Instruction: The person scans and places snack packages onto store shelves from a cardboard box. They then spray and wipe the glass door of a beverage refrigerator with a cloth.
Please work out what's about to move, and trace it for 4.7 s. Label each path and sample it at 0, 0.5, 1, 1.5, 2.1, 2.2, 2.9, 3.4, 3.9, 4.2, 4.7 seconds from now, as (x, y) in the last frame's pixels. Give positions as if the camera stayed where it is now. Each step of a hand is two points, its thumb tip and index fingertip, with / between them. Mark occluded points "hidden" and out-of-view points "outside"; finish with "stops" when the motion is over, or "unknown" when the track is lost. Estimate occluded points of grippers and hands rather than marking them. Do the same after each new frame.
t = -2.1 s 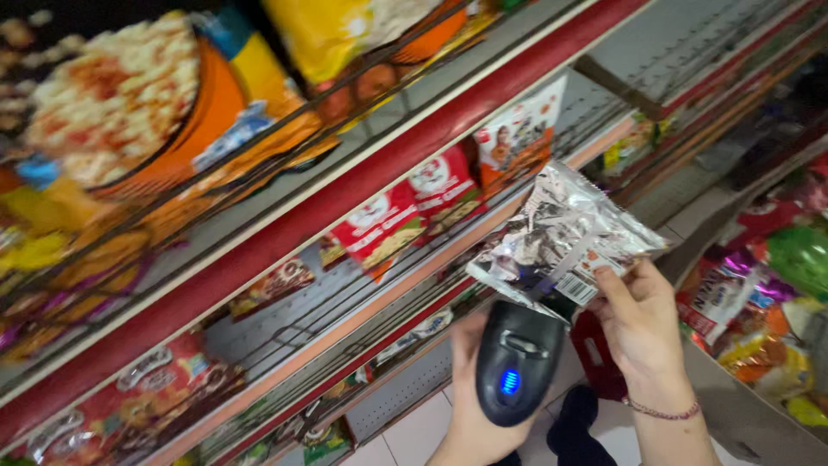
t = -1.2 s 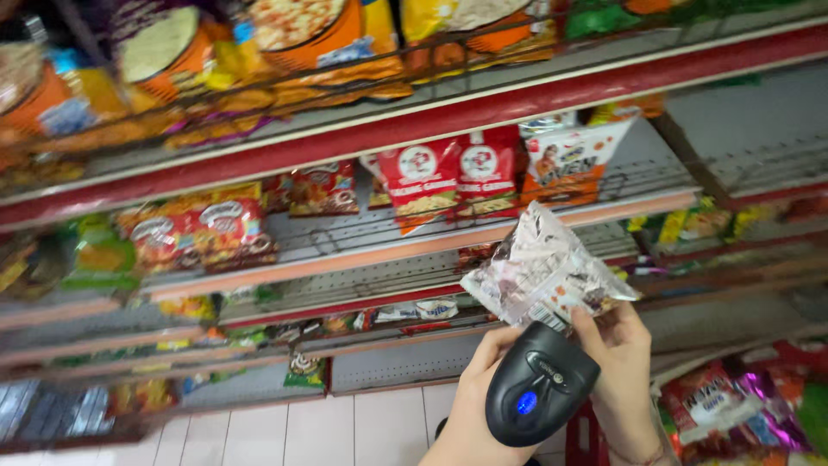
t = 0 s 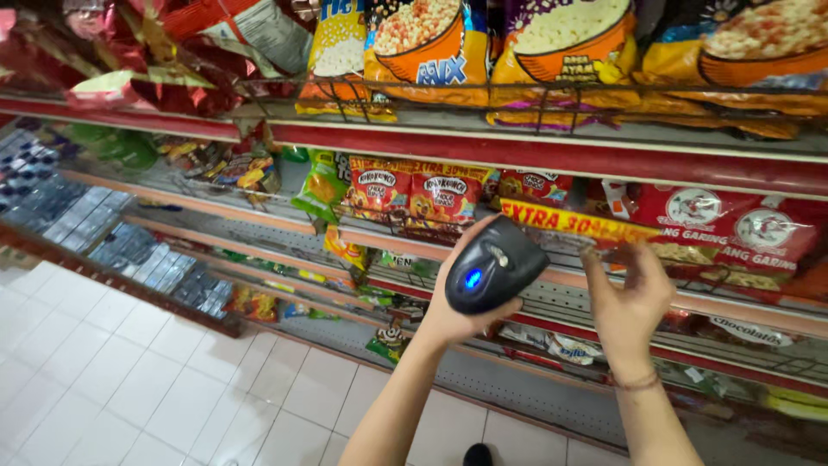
black barcode scanner: (495, 267) (447, 227) (453, 245) (686, 397) outside outside outside outside outside outside outside
red and silver Koko Krunch packet: (573, 229) (517, 220) stops
left hand: (518, 308)/(495, 224) (465, 255)/(451, 205) (466, 272)/(453, 223) (692, 439)/(698, 408) outside outside outside outside outside outside outside
right hand: (587, 252)/(605, 244) (558, 233)/(568, 219) (548, 240)/(569, 217) (766, 399)/(805, 384) outside outside outside unknown

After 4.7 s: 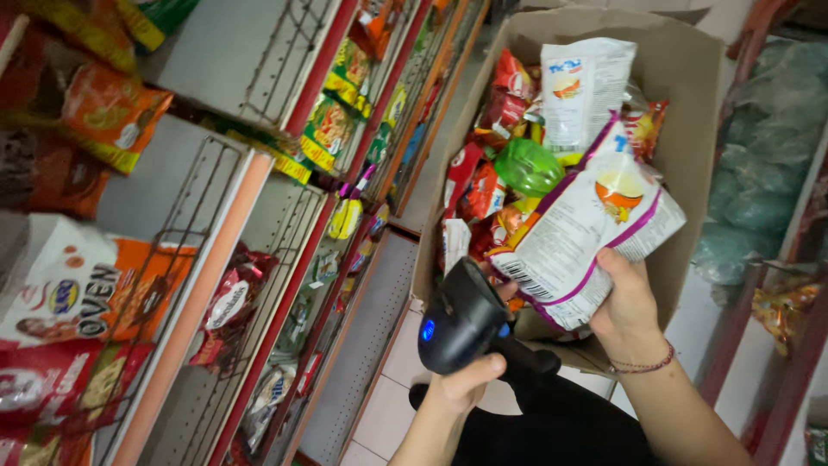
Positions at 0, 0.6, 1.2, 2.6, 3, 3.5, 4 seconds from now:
black barcode scanner: (463, 318) (401, 330) (446, 372) (358, 437) outside outside outside
purple TicTac snack bag: (589, 233) (525, 217) (508, 203) (309, 316) (333, 341) (232, 407) outside
left hand: (497, 367)/(475, 276) (422, 375)/(430, 300) (462, 386)/(449, 362) outside/(313, 373) outside/(314, 428) outside outside
right hand: (602, 253)/(596, 212) (545, 228)/(525, 209) (515, 217)/(517, 182) (422, 396)/(352, 337) (382, 381)/(346, 306) (296, 420)/(268, 367) outside

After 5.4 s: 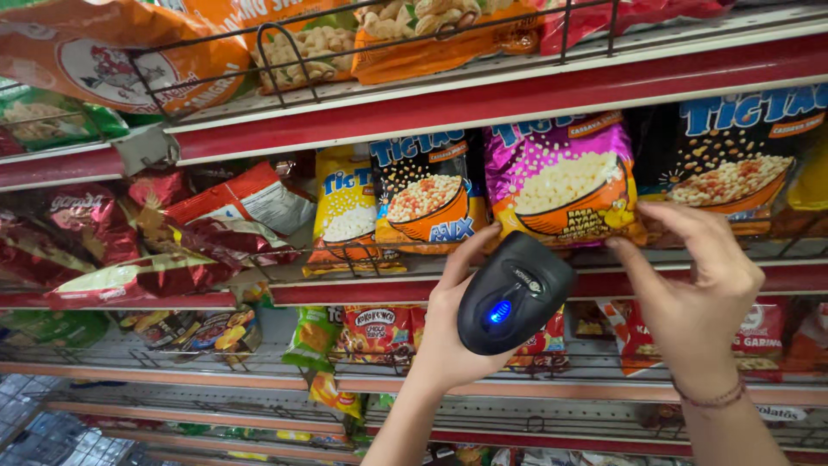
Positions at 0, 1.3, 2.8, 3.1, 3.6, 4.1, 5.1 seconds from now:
black barcode scanner: (514, 294) (521, 255) (510, 289) (509, 285) (514, 339) outside outside
left hand: (527, 327)/(523, 279) (524, 293)/(516, 223) (516, 322)/(503, 242) (513, 318)/(506, 244) (549, 334)/(508, 274) outside outside
right hand: (620, 240)/(648, 208) (584, 245)/(594, 205) (614, 246)/(602, 203) (620, 256)/(600, 208) (659, 288)/(639, 262) outside outside

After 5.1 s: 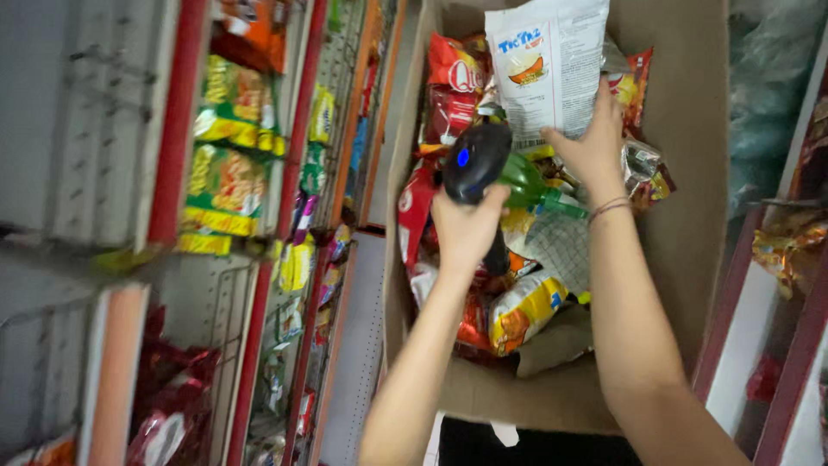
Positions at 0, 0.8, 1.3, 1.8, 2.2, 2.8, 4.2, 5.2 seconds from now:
black barcode scanner: (476, 164) (497, 152) (532, 174) (518, 206) (482, 439) outside hidden hidden
white TicTac snack bag: (547, 71) (613, 34) (618, 30) outside hidden outside hidden hidden
left hand: (502, 187)/(493, 176) (518, 176)/(503, 154) (541, 202)/(523, 157) (538, 236)/(516, 178) outside/(463, 352) outside/(210, 457) unknown
right hand: (547, 132)/(607, 74) (598, 100)/(609, 68) (596, 86)/(612, 51) (551, 106)/(625, 26) (537, 299)/(468, 210) (391, 362)/(339, 265) unknown

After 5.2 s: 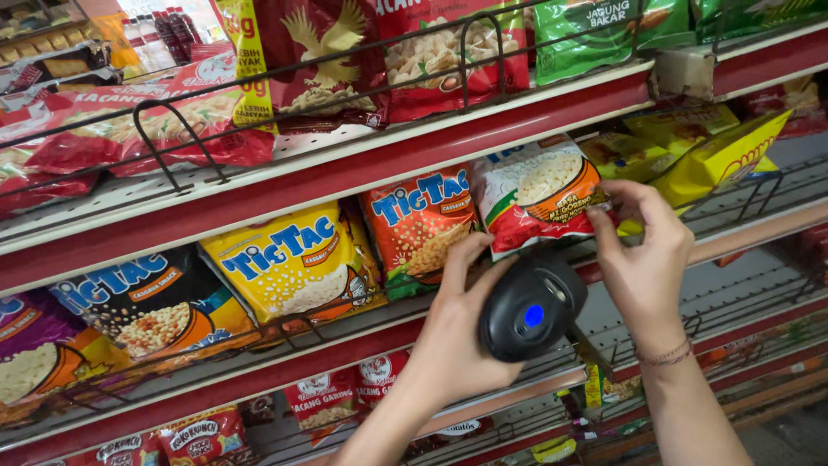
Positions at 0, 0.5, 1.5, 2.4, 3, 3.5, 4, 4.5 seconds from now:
black barcode scanner: (530, 307) (538, 308) (539, 302) (615, 410) outside outside outside outside
left hand: (526, 350)/(517, 258) (525, 357)/(512, 265) (527, 350)/(515, 273) (610, 443)/(596, 410) outside outside outside outside
right hand: (593, 210)/(611, 187) (571, 254)/(563, 220) (557, 255)/(541, 214) (666, 355)/(674, 316) outside outside outside outside

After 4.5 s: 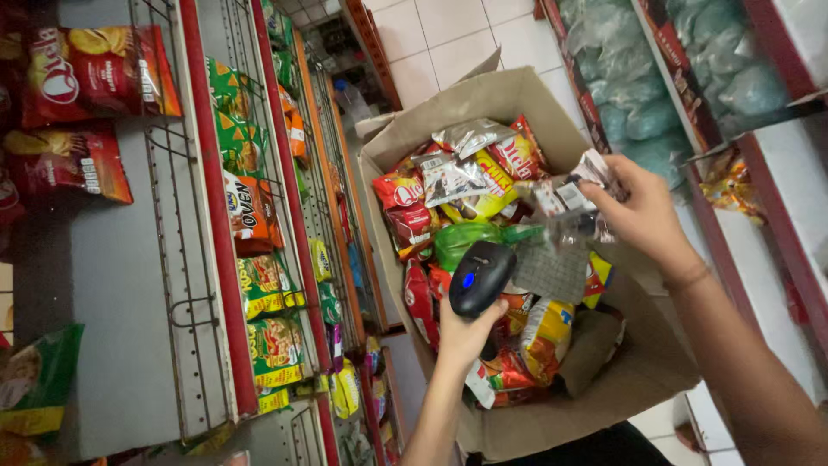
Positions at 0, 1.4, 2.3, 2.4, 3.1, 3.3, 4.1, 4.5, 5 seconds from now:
black barcode scanner: (480, 278) outside outside outside outside outside outside outside outside
red and silver Koko Krunch packet: (569, 197) outside outside outside outside outside outside outside outside
left hand: (504, 305)/(496, 291) outside outside outside outside outside outside outside outside
right hand: (585, 190)/(590, 173) outside/(396, 415) outside outside outside outside outside outside outside

